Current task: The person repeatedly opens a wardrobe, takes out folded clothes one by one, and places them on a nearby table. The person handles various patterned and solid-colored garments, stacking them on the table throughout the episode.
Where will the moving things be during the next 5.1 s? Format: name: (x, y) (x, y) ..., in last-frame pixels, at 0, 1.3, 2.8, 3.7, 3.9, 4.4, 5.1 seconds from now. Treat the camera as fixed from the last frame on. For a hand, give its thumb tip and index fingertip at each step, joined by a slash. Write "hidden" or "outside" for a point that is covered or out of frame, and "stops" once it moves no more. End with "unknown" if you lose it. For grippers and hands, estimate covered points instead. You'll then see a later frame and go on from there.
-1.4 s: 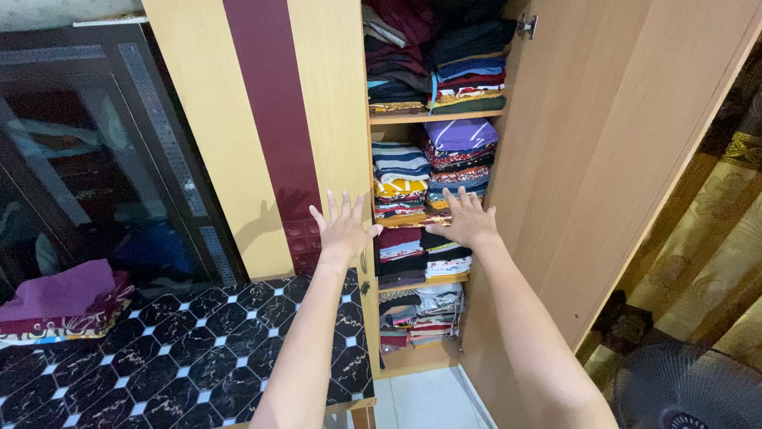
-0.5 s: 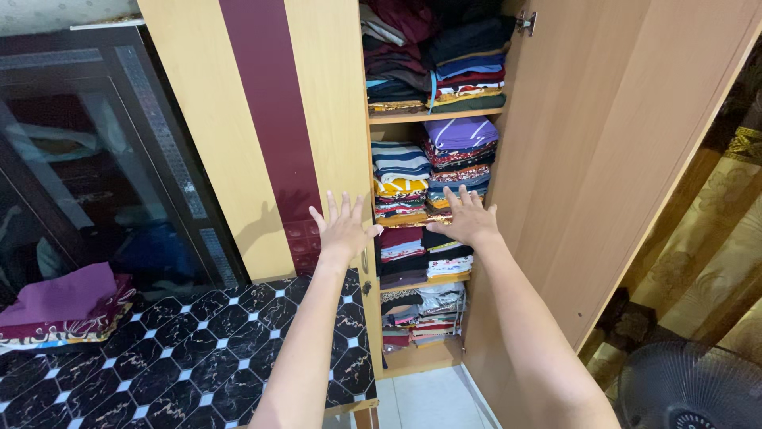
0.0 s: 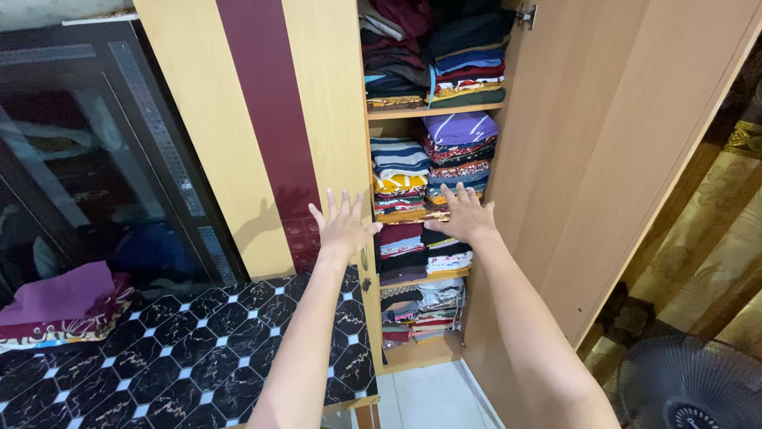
purple folded clothes with white stripes: (461, 127) (461, 127) (467, 129) (453, 144) (445, 154) (381, 199) (223, 258)
left hand: (381, 224)/(359, 191) (377, 224)/(361, 194) (443, 142)/(437, 149) (417, 182)/(430, 192) (394, 188)/(415, 198) (338, 211)/(343, 212) (198, 268)/(188, 257)
right hand: (425, 227)/(445, 185) (431, 227)/(444, 191) (442, 173)/(447, 158) (459, 164)/(463, 163) (463, 173)/(462, 174) (419, 214)/(416, 217) (297, 261)/(292, 266)

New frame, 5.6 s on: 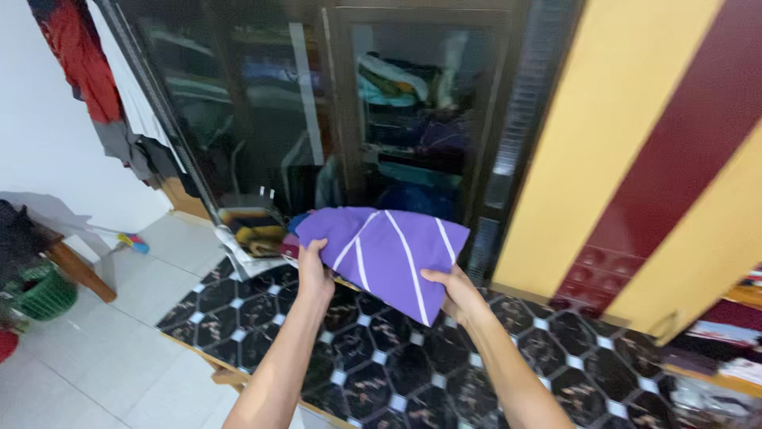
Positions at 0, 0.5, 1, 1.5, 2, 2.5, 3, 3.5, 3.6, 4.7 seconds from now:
purple folded clothes with white stripes: (383, 255) (294, 217) (294, 222) (284, 218) (365, 228) stops
left hand: (324, 241)/(318, 225) (256, 207)/(230, 196) (291, 242)/(285, 225) (315, 237)/(310, 205) (454, 234)/(449, 191) (687, 298)/(687, 241) outside outside outside outside
right hand: (423, 272)/(422, 255) (326, 232)/(340, 212) (330, 244)/(334, 225) (377, 246)/(388, 215) (565, 264)/(604, 219) outside outside outside outside outside

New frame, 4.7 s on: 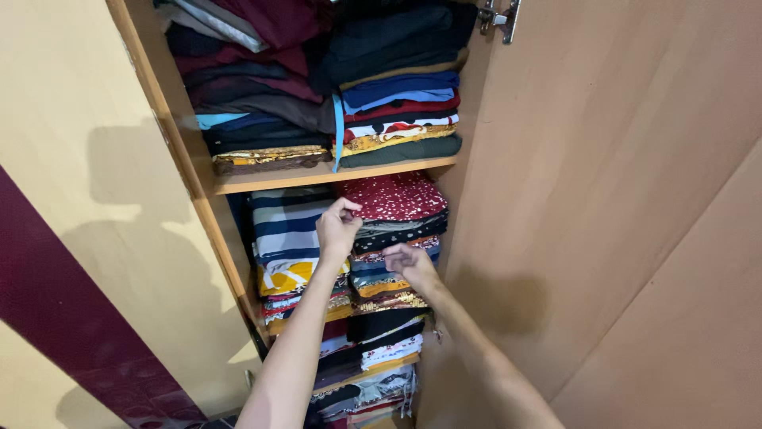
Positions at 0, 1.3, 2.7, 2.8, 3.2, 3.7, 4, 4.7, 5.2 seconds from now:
red folded clothes with white speckles: (392, 199) (392, 207) (383, 263) (373, 283) (309, 366) outside outside outside outside
left hand: (358, 218)/(357, 207) (358, 245)/(355, 244) (317, 288)/(340, 292) (300, 292)/(347, 298) (232, 362)/(248, 337) outside outside unknown
right hand: (393, 268)/(381, 253) (395, 209)/(394, 215) (407, 273)/(409, 259) (396, 292)/(395, 276) (345, 399)/(349, 371) outside outside outside outside

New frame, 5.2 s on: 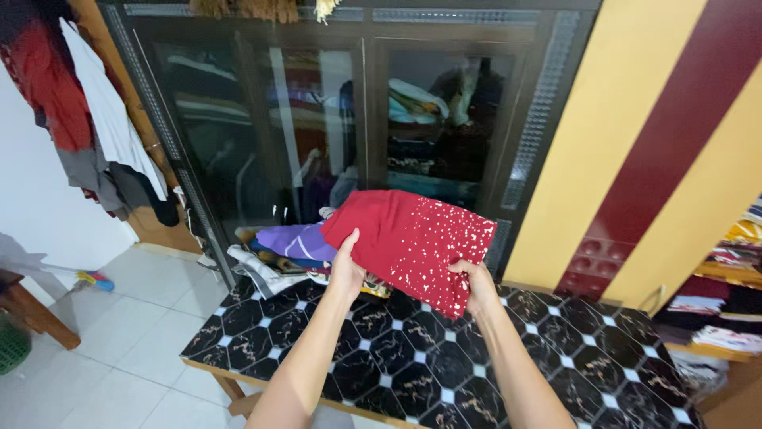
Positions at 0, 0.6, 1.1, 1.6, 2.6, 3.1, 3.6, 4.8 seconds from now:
red folded clothes with white speckles: (411, 247) (302, 264) (266, 306) (254, 310) (277, 301) (277, 301) hidden hidden
left hand: (354, 231)/(365, 223) (237, 243)/(242, 232) (220, 291)/(215, 273) (256, 299)/(246, 270) (355, 252)/(355, 224) (534, 286)/(531, 250) (727, 336)/(713, 294) outside
right hand: (452, 267)/(452, 248) (338, 283)/(344, 264) (298, 317)/(312, 295) (263, 311)/(279, 288) (411, 286)/(444, 255) (728, 385)/outside outside outside

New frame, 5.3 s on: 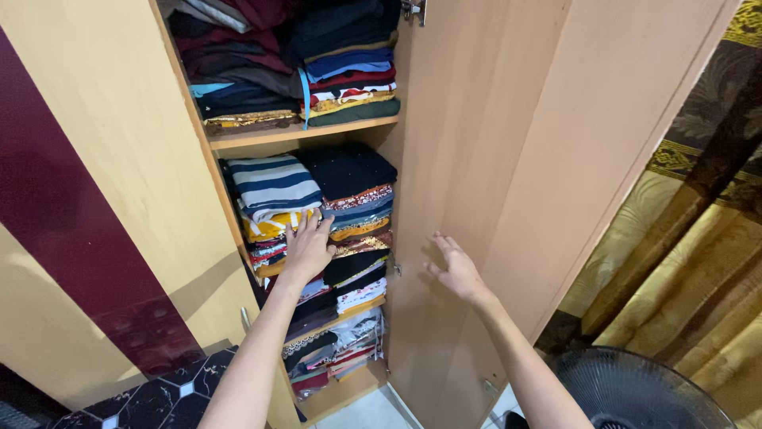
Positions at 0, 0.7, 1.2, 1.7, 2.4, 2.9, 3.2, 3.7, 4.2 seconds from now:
black folded clothes with small dots and orange edge: (348, 170) (348, 170) (348, 170) (353, 170) (353, 172) (360, 174) (367, 186) (393, 227) (364, 256)
left hand: (333, 249)/(330, 215) (340, 207)/(339, 182) (335, 199)/(341, 177) (334, 187)/(332, 176) (333, 189)/(331, 180) (314, 187)/(319, 189) (315, 186)/(325, 194) (337, 211)/(333, 204) (300, 250)/(286, 231)
right hand: (427, 266)/(433, 235) (391, 245)/(392, 222) (369, 224)/(369, 209) (359, 216)/(353, 203) (353, 177)/(353, 179) (365, 175)/(365, 171) (377, 190)/(377, 183) (426, 241)/(412, 234) (407, 271)/(396, 266)

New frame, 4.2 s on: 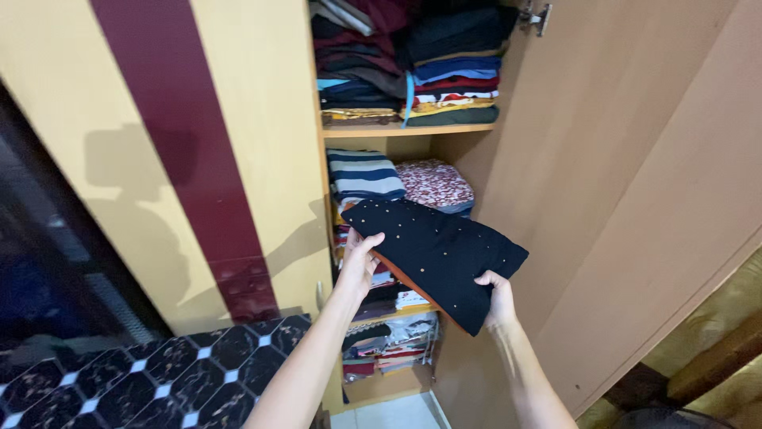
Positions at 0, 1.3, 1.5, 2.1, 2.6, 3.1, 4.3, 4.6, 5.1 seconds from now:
black folded clothes with small dots and orange edge: (437, 255) (83, 427) outside outside outside outside outside outside outside
left hand: (382, 237)/(371, 218) outside outside outside outside outside outside outside outside
right hand: (479, 278)/(468, 271) (216, 411)/(218, 376) outside/(164, 408) outside outside outside outside outside outside

